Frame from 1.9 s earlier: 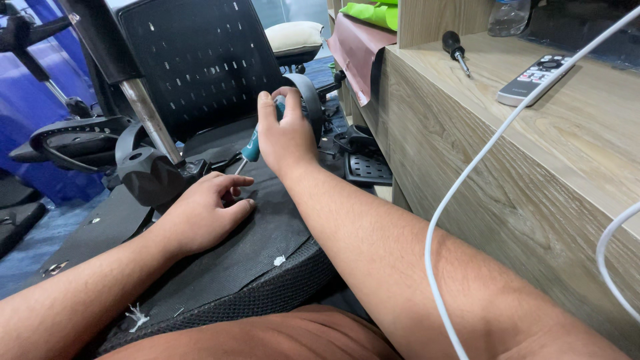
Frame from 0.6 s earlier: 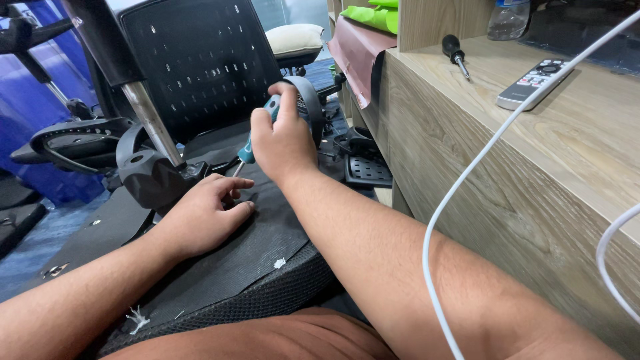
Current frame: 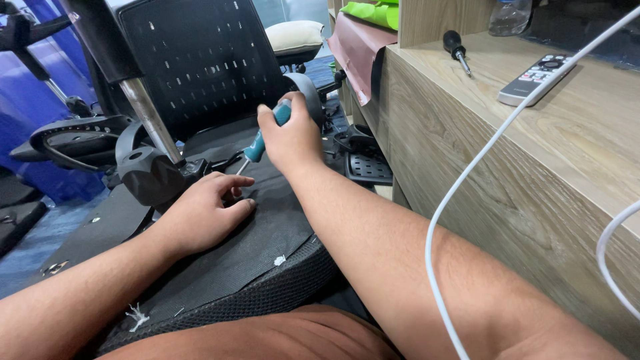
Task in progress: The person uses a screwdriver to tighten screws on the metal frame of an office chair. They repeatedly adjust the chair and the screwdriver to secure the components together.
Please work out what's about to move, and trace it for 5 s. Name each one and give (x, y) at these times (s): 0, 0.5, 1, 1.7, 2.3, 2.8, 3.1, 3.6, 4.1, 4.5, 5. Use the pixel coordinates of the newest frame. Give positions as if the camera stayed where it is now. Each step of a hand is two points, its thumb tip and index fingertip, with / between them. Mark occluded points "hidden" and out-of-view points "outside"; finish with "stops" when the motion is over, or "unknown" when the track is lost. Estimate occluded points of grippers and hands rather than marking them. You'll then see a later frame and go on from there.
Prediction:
right hand: (265, 110)/(281, 103) (267, 104)/(278, 96) (258, 107)/(267, 84) (257, 107)/(272, 93) (257, 107)/(265, 82) (257, 103)/(267, 83) (261, 105)/(269, 85) (269, 102)/(273, 89) (261, 99)/(273, 92) (258, 106)/(273, 83) (249, 111)/(273, 87)

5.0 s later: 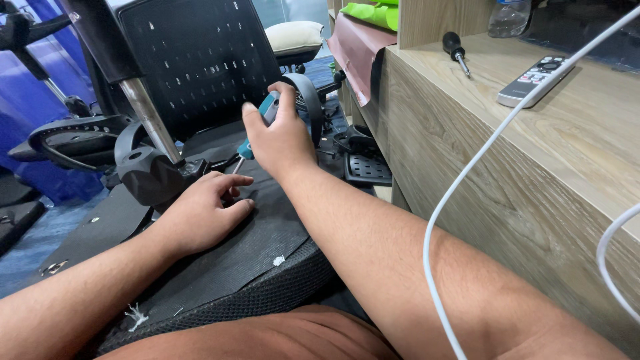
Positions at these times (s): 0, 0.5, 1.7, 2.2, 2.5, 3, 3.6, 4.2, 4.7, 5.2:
teal-handled screwdriver: (249, 145) (251, 146) (248, 144) (244, 142) (244, 143) (244, 143) (239, 143) (196, 133) (61, 130) (63, 175)
left hand: (250, 207)/(250, 181) (250, 206)/(249, 180) (251, 207)/(249, 181) (250, 206)/(249, 181) (249, 206)/(249, 182) (249, 206)/(249, 181) (236, 181)/(219, 150) (203, 157)/(190, 117) (24, 117)/(44, 121) (61, 166)/(54, 172)
right hand: (249, 110)/(273, 87) (244, 117)/(281, 89) (247, 132)/(280, 89) (248, 119)/(269, 77) (246, 116)/(265, 78) (254, 106)/(265, 80) (248, 114)/(258, 81) (181, 143)/(193, 68) (203, 204)/(193, 174) (206, 217)/(195, 196)

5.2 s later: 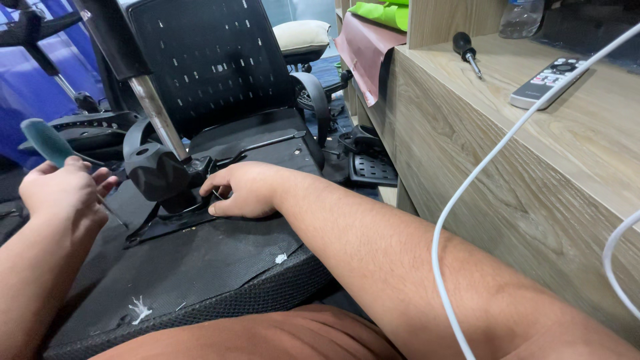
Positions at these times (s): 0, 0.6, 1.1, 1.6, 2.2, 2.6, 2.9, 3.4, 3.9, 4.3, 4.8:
teal-handled screwdriver: (72, 170) (93, 178) (72, 197) (82, 201) (78, 207) (78, 205) (86, 192) (76, 201) (76, 198) (79, 202) (71, 207)
left hand: (71, 161)/(64, 167) (98, 174)/(24, 160) (50, 164)/(12, 176) (52, 173)/(49, 190) (16, 185)/(30, 190) (41, 181)/(50, 187) (48, 163)/(53, 173) (28, 168)/(40, 173) (16, 173)/(42, 171) (7, 161)/(40, 179) outside/(26, 182)
right hand: (212, 214)/(202, 193) (210, 215)/(202, 191) (207, 214)/(197, 184) (206, 212)/(201, 189) (207, 212)/(202, 189) (201, 220)/(214, 208) (204, 218)/(213, 205) (203, 214)/(207, 192) stops

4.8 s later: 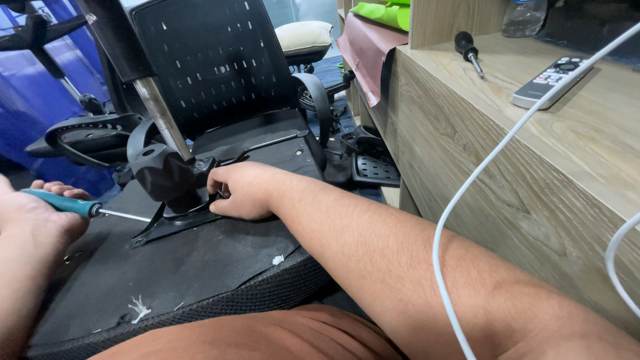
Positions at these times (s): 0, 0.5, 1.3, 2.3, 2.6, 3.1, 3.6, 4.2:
teal-handled screwdriver: (84, 207) (95, 198) (102, 206) (95, 205) (93, 210) (88, 204) (96, 198) (94, 207)
left hand: outside/(41, 183) (48, 168)/(61, 174) (74, 175)/(77, 186) (38, 181)/(55, 178) (58, 178)/(65, 186) (21, 179)/(43, 180) (36, 167)/(62, 175) (53, 178)/(53, 192)

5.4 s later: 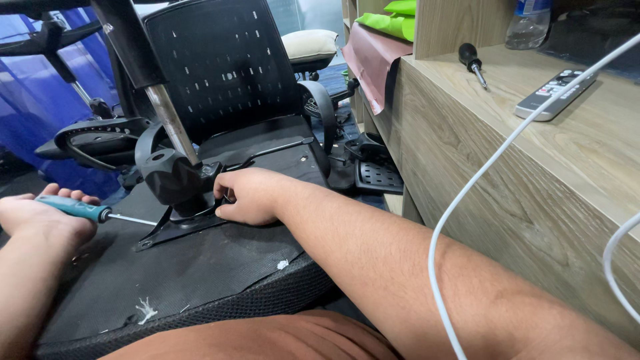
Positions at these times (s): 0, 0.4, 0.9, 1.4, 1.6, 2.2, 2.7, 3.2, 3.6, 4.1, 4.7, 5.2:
teal-handled screwdriver: (93, 212) (98, 208) (95, 207) (102, 200) (94, 211) (102, 209) (100, 210) (96, 214) (104, 208) (100, 213) (94, 212) (102, 205)
left hand: (26, 190)/(53, 187) (51, 173)/(59, 183) (38, 168)/(56, 179) (47, 174)/(66, 175) (39, 179)/(56, 187) (45, 188)/(64, 183) (53, 175)/(60, 187) (48, 179)/(65, 190) (49, 179)/(65, 187) (47, 174)/(58, 183) (42, 179)/(59, 188) (39, 180)/(56, 179)

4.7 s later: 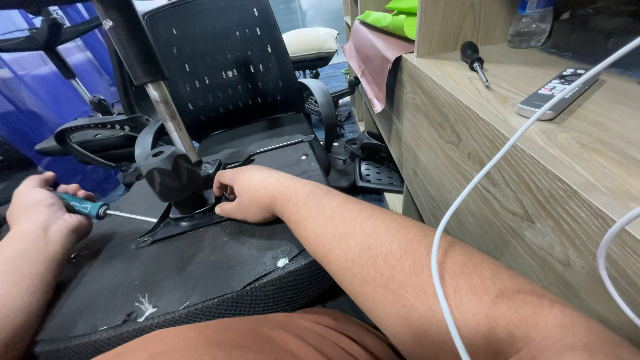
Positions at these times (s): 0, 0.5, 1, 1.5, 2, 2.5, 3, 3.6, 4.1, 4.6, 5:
teal-handled screwdriver: (92, 209) (100, 203) (102, 212) (100, 197) (100, 205) stops
left hand: (40, 175)/(58, 185) (37, 176)/(54, 176) (61, 191)/(74, 196) (55, 168)/(71, 180) (83, 181)/(81, 198) (87, 187)/(85, 213) (72, 177)/(88, 191) (83, 178)/(87, 198) (69, 184)/(88, 186) (64, 180)/(84, 185) (80, 175)/(83, 197)

